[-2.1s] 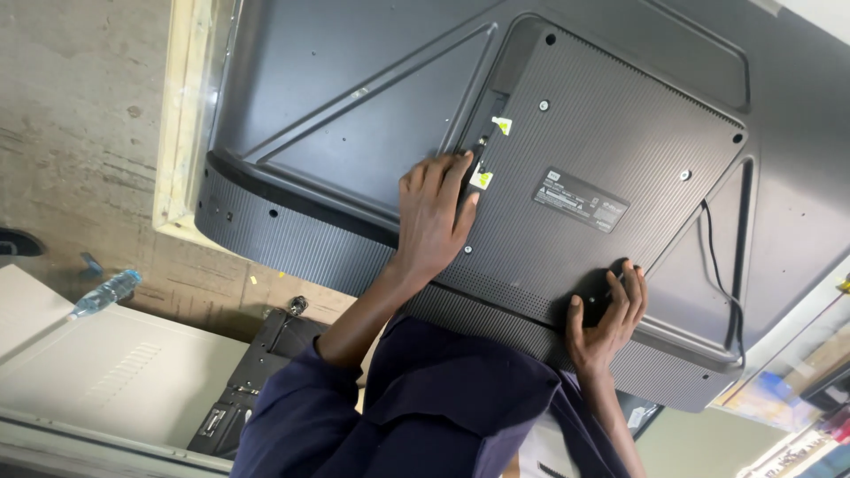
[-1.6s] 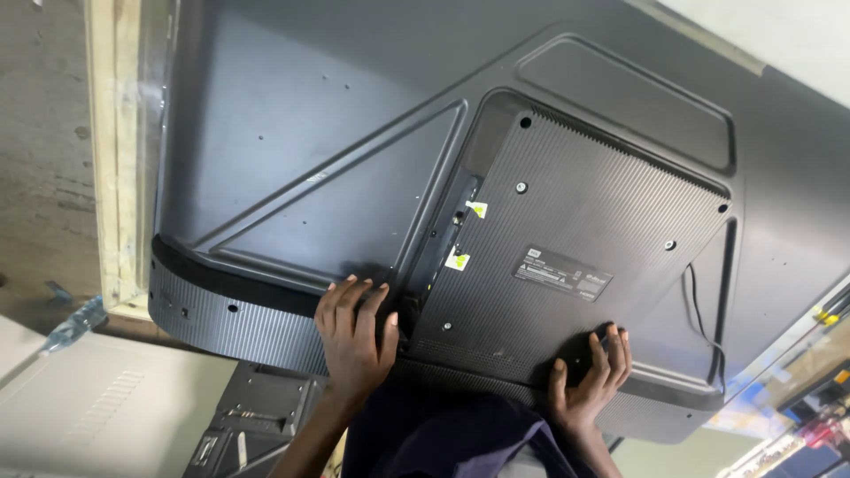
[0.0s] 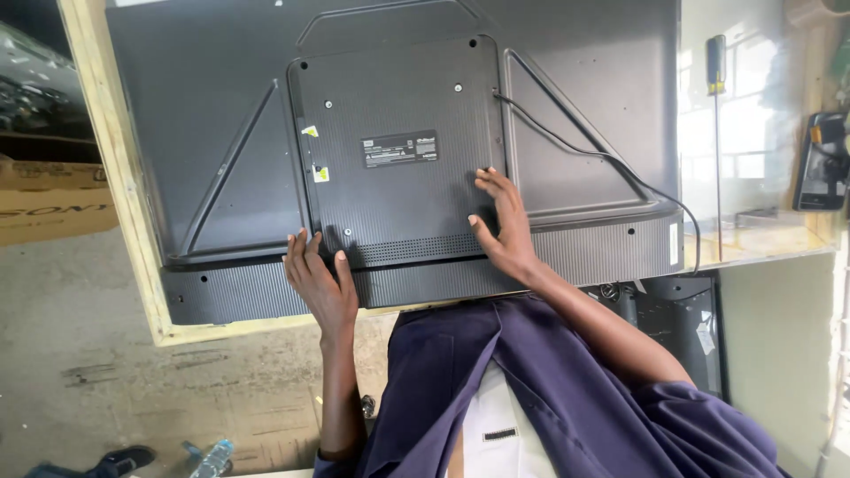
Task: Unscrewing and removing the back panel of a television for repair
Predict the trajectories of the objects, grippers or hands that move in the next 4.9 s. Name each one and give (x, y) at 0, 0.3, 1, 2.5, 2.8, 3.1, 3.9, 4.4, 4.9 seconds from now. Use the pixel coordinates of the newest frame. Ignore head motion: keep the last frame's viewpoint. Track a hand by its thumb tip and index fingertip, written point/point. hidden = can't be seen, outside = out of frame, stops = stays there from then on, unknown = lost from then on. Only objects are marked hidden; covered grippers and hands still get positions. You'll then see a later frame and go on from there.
black power cord with plug: (624, 169) (622, 181) (619, 175) (563, 254) (561, 282) (579, 347) (485, 349) (499, 333) (520, 332)
left hand: (334, 251)/(318, 235) (393, 258)/(370, 238) (403, 261)/(368, 242) (411, 259)/(387, 244) (470, 319)/(456, 301) (563, 417)/(567, 407) (448, 433)/(456, 428) (425, 387)/(434, 379) (383, 326)/(369, 317)
right hand: (476, 212)/(478, 178) (529, 143)/(544, 126) (536, 82)/(541, 91) (611, 356)/(610, 355) (600, 386)/(599, 377) (595, 444)/(578, 413) (472, 448)/(457, 398) (475, 426)/(474, 408) (501, 417)/(500, 410)

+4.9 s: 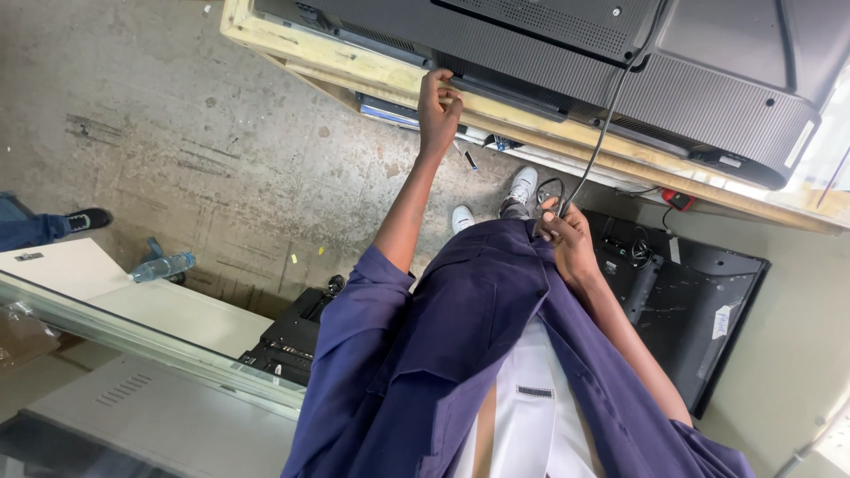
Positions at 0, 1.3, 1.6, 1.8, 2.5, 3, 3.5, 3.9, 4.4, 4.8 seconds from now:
black power cord with plug: (584, 175) (598, 186) (604, 190) (598, 182) (669, 196) (706, 180) (715, 139) (730, 8) outside outside
left hand: (456, 98)/(452, 75) (543, 114)/(463, 80) (546, 115)/(465, 81) (544, 116)/(468, 79) (470, 214)/(459, 222) (405, 215)/(400, 222) (364, 189)/(383, 200) (404, 171)/(409, 188) (366, 179)/(399, 174) (423, 127)/(410, 54)
right hand: (545, 215)/(545, 210) (560, 216)/(560, 211) (569, 214)/(569, 209) (560, 211)/(561, 206) (821, 207)/(815, 183) outside (812, 125)/(797, 116) outside outside outside

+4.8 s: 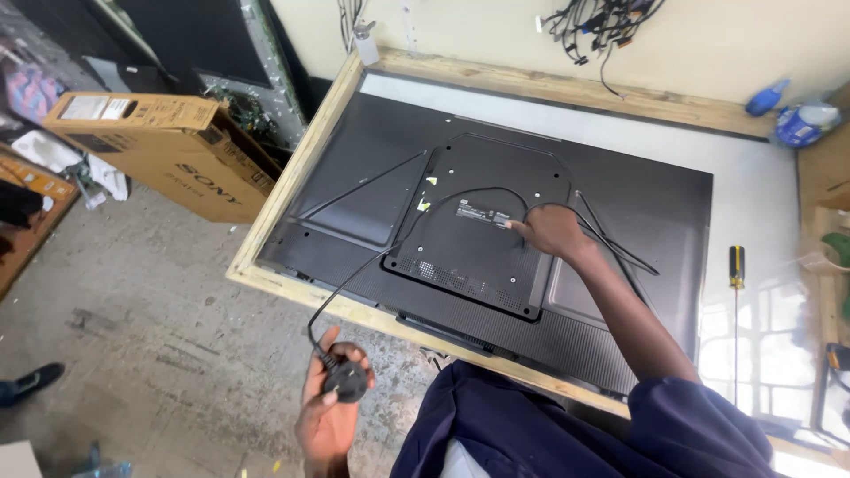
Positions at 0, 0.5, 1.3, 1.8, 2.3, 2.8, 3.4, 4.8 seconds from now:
black power cord with plug: (498, 189) (478, 182) (478, 176) (470, 220) (502, 224) (514, 229) (518, 229) (670, 335)
left hand: (335, 392)/(337, 331) (414, 347)/(409, 323) (450, 326)/(456, 305) (333, 284)/(334, 271) (272, 228)/(265, 219) (272, 226)/(268, 215) stops
right hand: (507, 224)/(543, 239) (476, 294)/(473, 299) (511, 281)/(501, 255) (610, 279)/(605, 264) (684, 447)/(680, 444) (671, 446)/(687, 435) (594, 366)/(599, 319) (703, 397)/(706, 391)

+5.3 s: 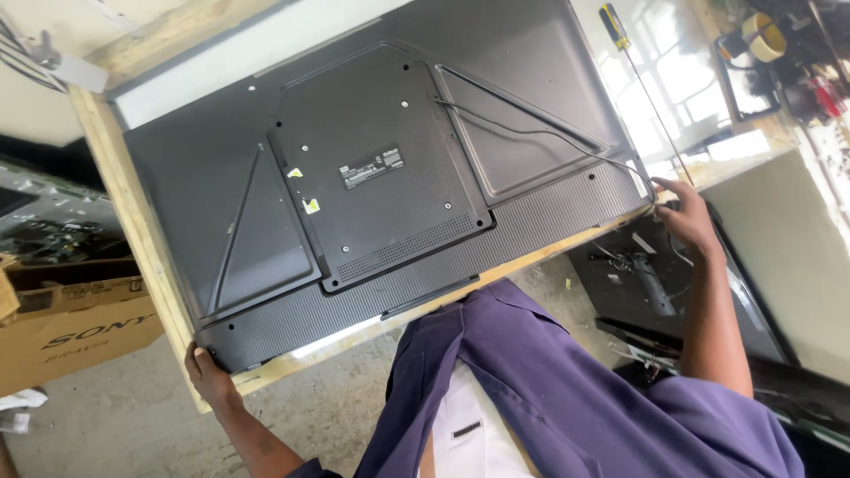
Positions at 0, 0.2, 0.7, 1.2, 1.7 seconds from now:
left hand: (195, 348)/(194, 341) (191, 353)/(198, 346) (204, 348)/(198, 342) (189, 340)/(201, 348) (189, 344)/(213, 346)
right hand: (659, 211)/(654, 179) (653, 218)/(660, 187) (656, 221)/(654, 205) (660, 210)/(647, 195) (659, 207)/(647, 205)

